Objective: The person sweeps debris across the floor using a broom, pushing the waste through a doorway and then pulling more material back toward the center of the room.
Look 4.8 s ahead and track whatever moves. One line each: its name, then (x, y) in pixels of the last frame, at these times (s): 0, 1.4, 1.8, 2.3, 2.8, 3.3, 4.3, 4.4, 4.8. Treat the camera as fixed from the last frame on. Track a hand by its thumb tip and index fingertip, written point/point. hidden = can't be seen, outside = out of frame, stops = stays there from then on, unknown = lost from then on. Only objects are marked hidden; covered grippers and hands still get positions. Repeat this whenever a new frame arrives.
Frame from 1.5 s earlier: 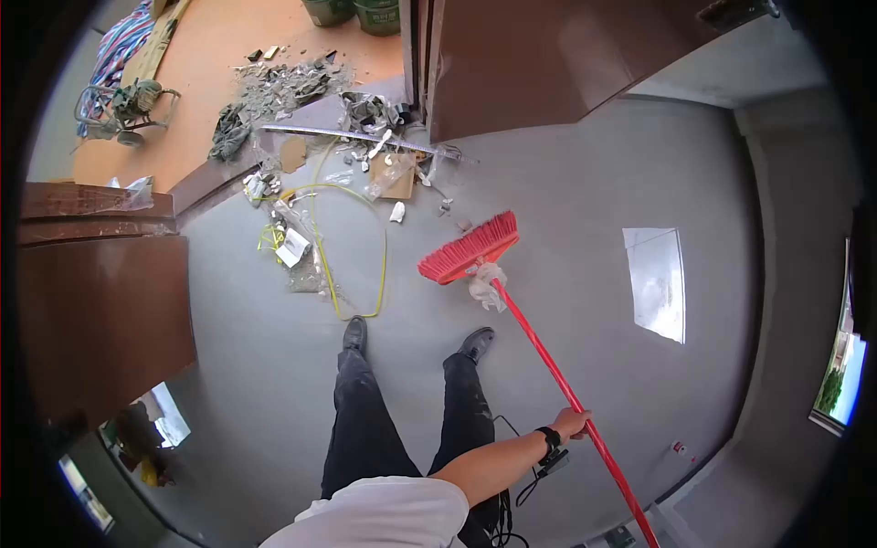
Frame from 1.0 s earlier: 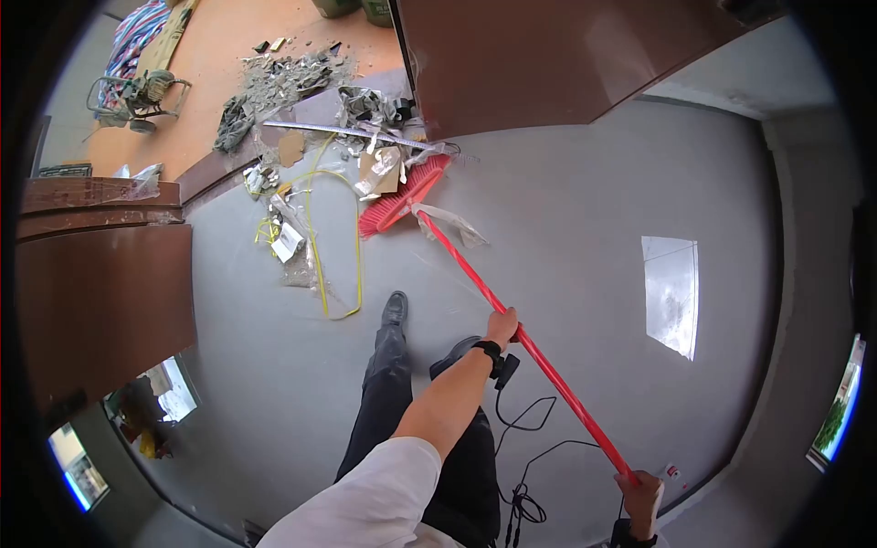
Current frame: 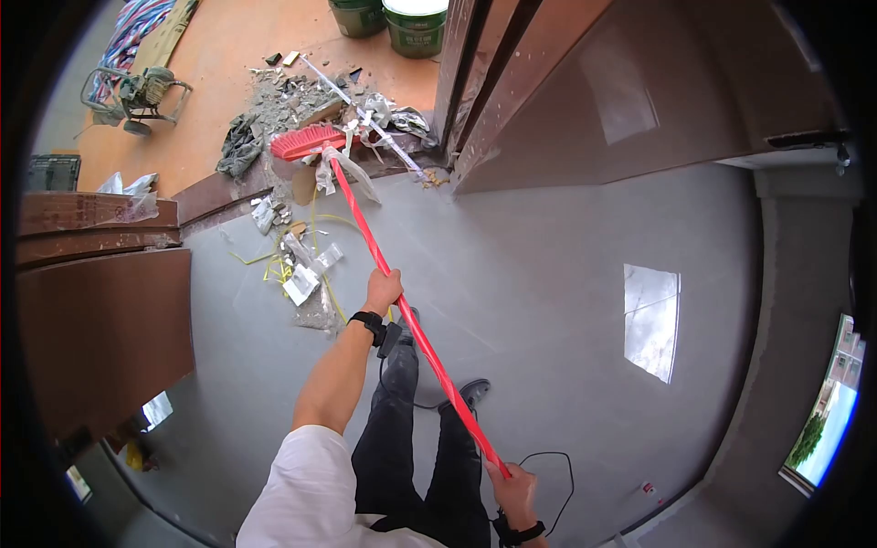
red broom: (377, 255) (298, 146) (295, 177) (368, 195) (448, 292) (405, 272) (373, 224) (350, 210) (258, 221)
pile of rubble and wrappers: (322, 134) (293, 127) (293, 127) (293, 127) (293, 127) (295, 106) (248, 112) (238, 110) (280, 144)
long thin silver strip: (363, 116) (301, 68) (301, 68) (301, 68) (301, 68) (319, 53) (325, 24) stops
strip of whitish plastic wrap: (345, 170) (212, 57) (253, 134) (284, 178) stops
left hand: (394, 270)/(395, 279) (336, 155)/(342, 173) (334, 197)/(332, 209) (428, 243)/(429, 252) (501, 335)/(504, 348) (467, 327)/(473, 342) (438, 257)/(443, 272) (421, 245)/(427, 261) (340, 214)/(349, 228)
right hand: (489, 464)/(500, 474) (457, 385)/(474, 390) (415, 385)/(432, 401) (553, 459)/(568, 464) (578, 531)/(589, 532) (557, 517)/(570, 519) (563, 476)/(577, 478) (566, 467)/(580, 470) (581, 485)/(602, 480)

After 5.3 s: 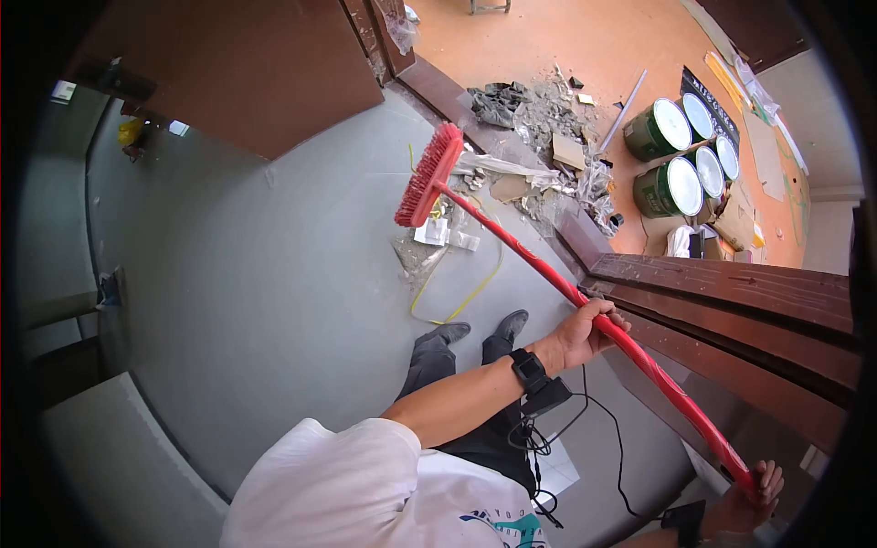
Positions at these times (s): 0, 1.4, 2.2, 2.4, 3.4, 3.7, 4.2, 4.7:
red broom: (548, 273) (586, 138) (607, 120) (625, 107) (320, 101) (251, 125) (384, 61) (500, 41)
pile of rubble and wrappers: (528, 158) (532, 112) (538, 116) (541, 102) (523, 125) (523, 125) (523, 125) (465, 13)
yellow plastic strap: (445, 267) (498, 149) (521, 129) (522, 117) (523, 138) stops
strip of whitish plastic wrap: (500, 166) (513, 125) hidden hidden hidden hidden hidden hidden
clear plastic bag with white label: (432, 233) (533, 162) hidden hidden hidden hidden hidden hidden
left hand: (607, 302)/(610, 310) (578, 145)/(582, 150) (636, 117)/(643, 122) (671, 106)/(682, 115) (372, 98)/(382, 106) (268, 144)/(279, 146) (420, 97)/(429, 105) (524, 93)/(532, 98)
right hand: (777, 488)/(766, 493) (708, 81)/(723, 102) (810, 101)/(791, 75) unknown

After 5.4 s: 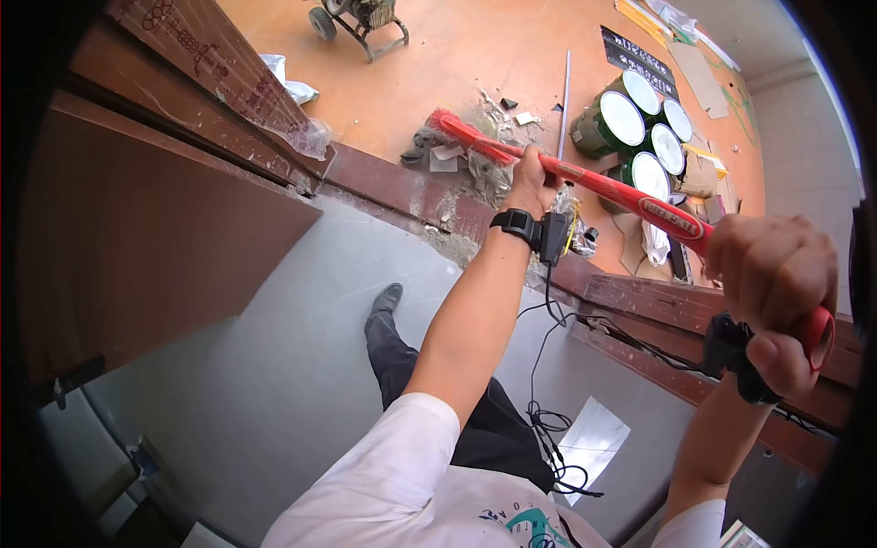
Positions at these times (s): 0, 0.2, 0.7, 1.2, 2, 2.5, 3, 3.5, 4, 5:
red broom: (569, 173) (575, 181) (535, 360) (436, 411) (468, 381) (450, 410) (490, 411) (526, 407) (512, 408) (531, 283)
pile of rubble and wrappers: (496, 167) (484, 133) (504, 184) (504, 184) (546, 259) (548, 264) (548, 269) (559, 254) (560, 234) (540, 185)
yellow plastic strap: (496, 191) (513, 183) (518, 184) (518, 184) (518, 184) (518, 184) (518, 184) (518, 184) (518, 184) (502, 121)
left hand: (544, 150)/(545, 156) (580, 173)/(584, 181) (550, 421)/(545, 426) (432, 448)/(427, 453) (456, 382)/(452, 384) (440, 448)/(433, 451) (484, 429)/(477, 434) (516, 410)/(510, 411) (507, 431)/(499, 436) (528, 271)/(522, 275)
right hand: (759, 361)/(784, 332) (811, 409)/(800, 418) outside outside (419, 540)/(416, 530) outside outside outside outside (506, 461)/(501, 450)

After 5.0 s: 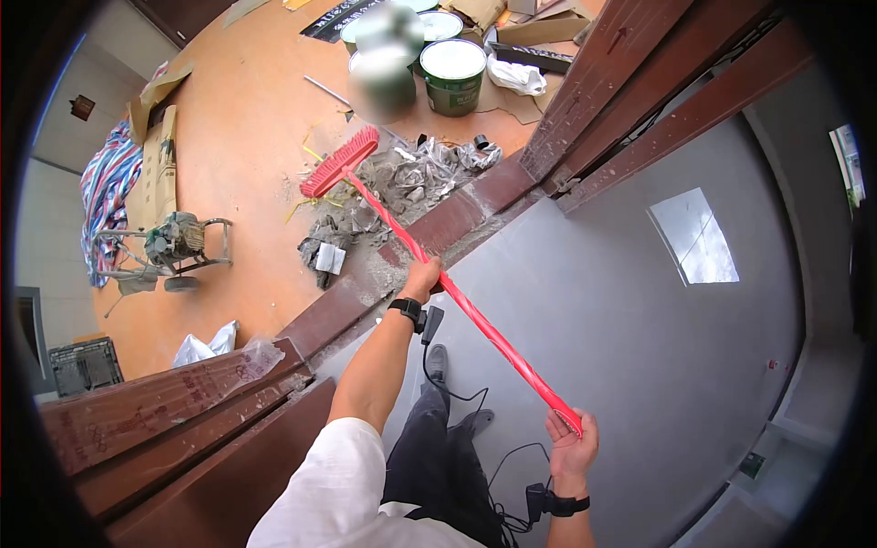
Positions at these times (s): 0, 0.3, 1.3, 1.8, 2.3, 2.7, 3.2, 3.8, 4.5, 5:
red broom: (436, 277) (430, 301) (501, 401) (473, 376) (501, 406) (496, 406) (528, 415) (486, 384) (385, 401) (413, 332)
pile of rubble and wrappers: (384, 189) (395, 197) (395, 197) (398, 204) (399, 223) (428, 235) (415, 230) (386, 218) (383, 195) (383, 195)
left hand: (439, 260)/(441, 267) (458, 308)/(461, 315) (520, 420)/(519, 432) (496, 394)/(496, 406) (526, 427)/(525, 438) (510, 415)/(505, 424) (546, 428)/(545, 437) (509, 396)/(504, 406) (433, 377)/(447, 382) (437, 309)/(446, 312)
right hand: (588, 416)/(576, 411) (611, 458)/(602, 451) (606, 532)/(597, 526) (604, 526)/(594, 520) (616, 540)/(607, 535) (606, 537)/(598, 532) (641, 543)/(634, 538) (626, 537)/(616, 531) (717, 365)/(700, 409) (579, 204)/(612, 271)

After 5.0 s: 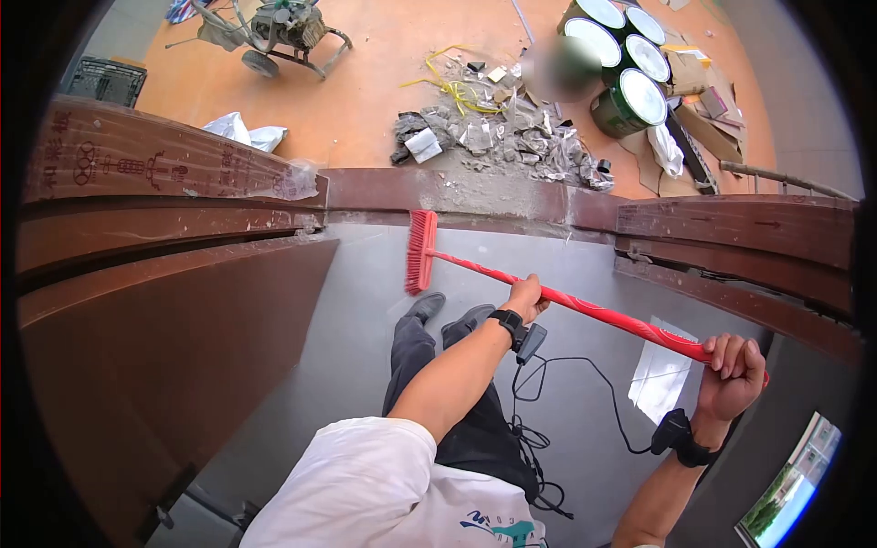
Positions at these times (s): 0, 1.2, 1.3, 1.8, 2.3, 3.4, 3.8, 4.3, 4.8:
red broom: (548, 293) (536, 408) (512, 418) (503, 400) (532, 390) (593, 397) (630, 377) (640, 389) (621, 371)
pile of rubble and wrappers: (500, 134) (500, 134) (500, 134) (500, 134) (561, 200) (603, 212) (612, 194) stops
left hand: (536, 277)/(540, 285) (555, 444)/(546, 457) (527, 461)/(516, 472) (500, 425)/(490, 433) (523, 391)/(514, 398) (579, 403)/(573, 408) (610, 375)/(604, 381) (614, 361)/(607, 367) (601, 378)/(595, 385)
right hand: (753, 342)/(739, 374) outside outside outside (533, 543)/(525, 543) (600, 536)/(594, 536) (653, 517)/(647, 517) (651, 527)/(643, 529) (647, 511)/(640, 512)

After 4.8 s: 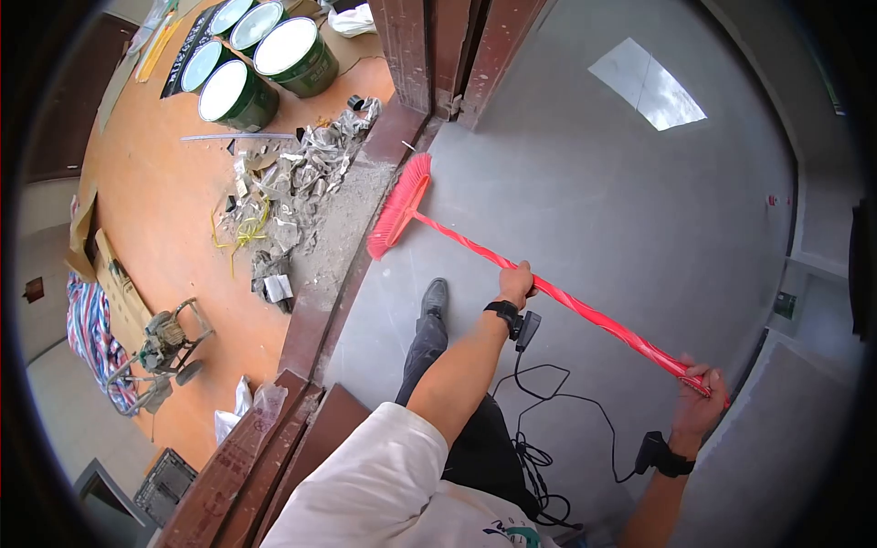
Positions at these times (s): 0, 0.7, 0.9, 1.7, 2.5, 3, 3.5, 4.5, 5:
red broom: (507, 266) (498, 329) (525, 309) (496, 259) (518, 411) (251, 381) (75, 299) (109, 400) hidden
pile of rubble and wrappers: (292, 189) (277, 208) (293, 191) stops
left hand: (530, 266)/(534, 277) (474, 284)/(482, 293) (531, 278)/(537, 291) (499, 239)/(505, 249) (508, 346)/(510, 357) (331, 244)/(337, 258) (108, 270)/(108, 276) (194, 317)/(192, 332) (177, 292)/(176, 306)
right hand: (722, 375)/(710, 387) (734, 431)/(721, 444) (768, 433)/(753, 447) (762, 327)/(749, 347) (696, 508)/(682, 515) unknown

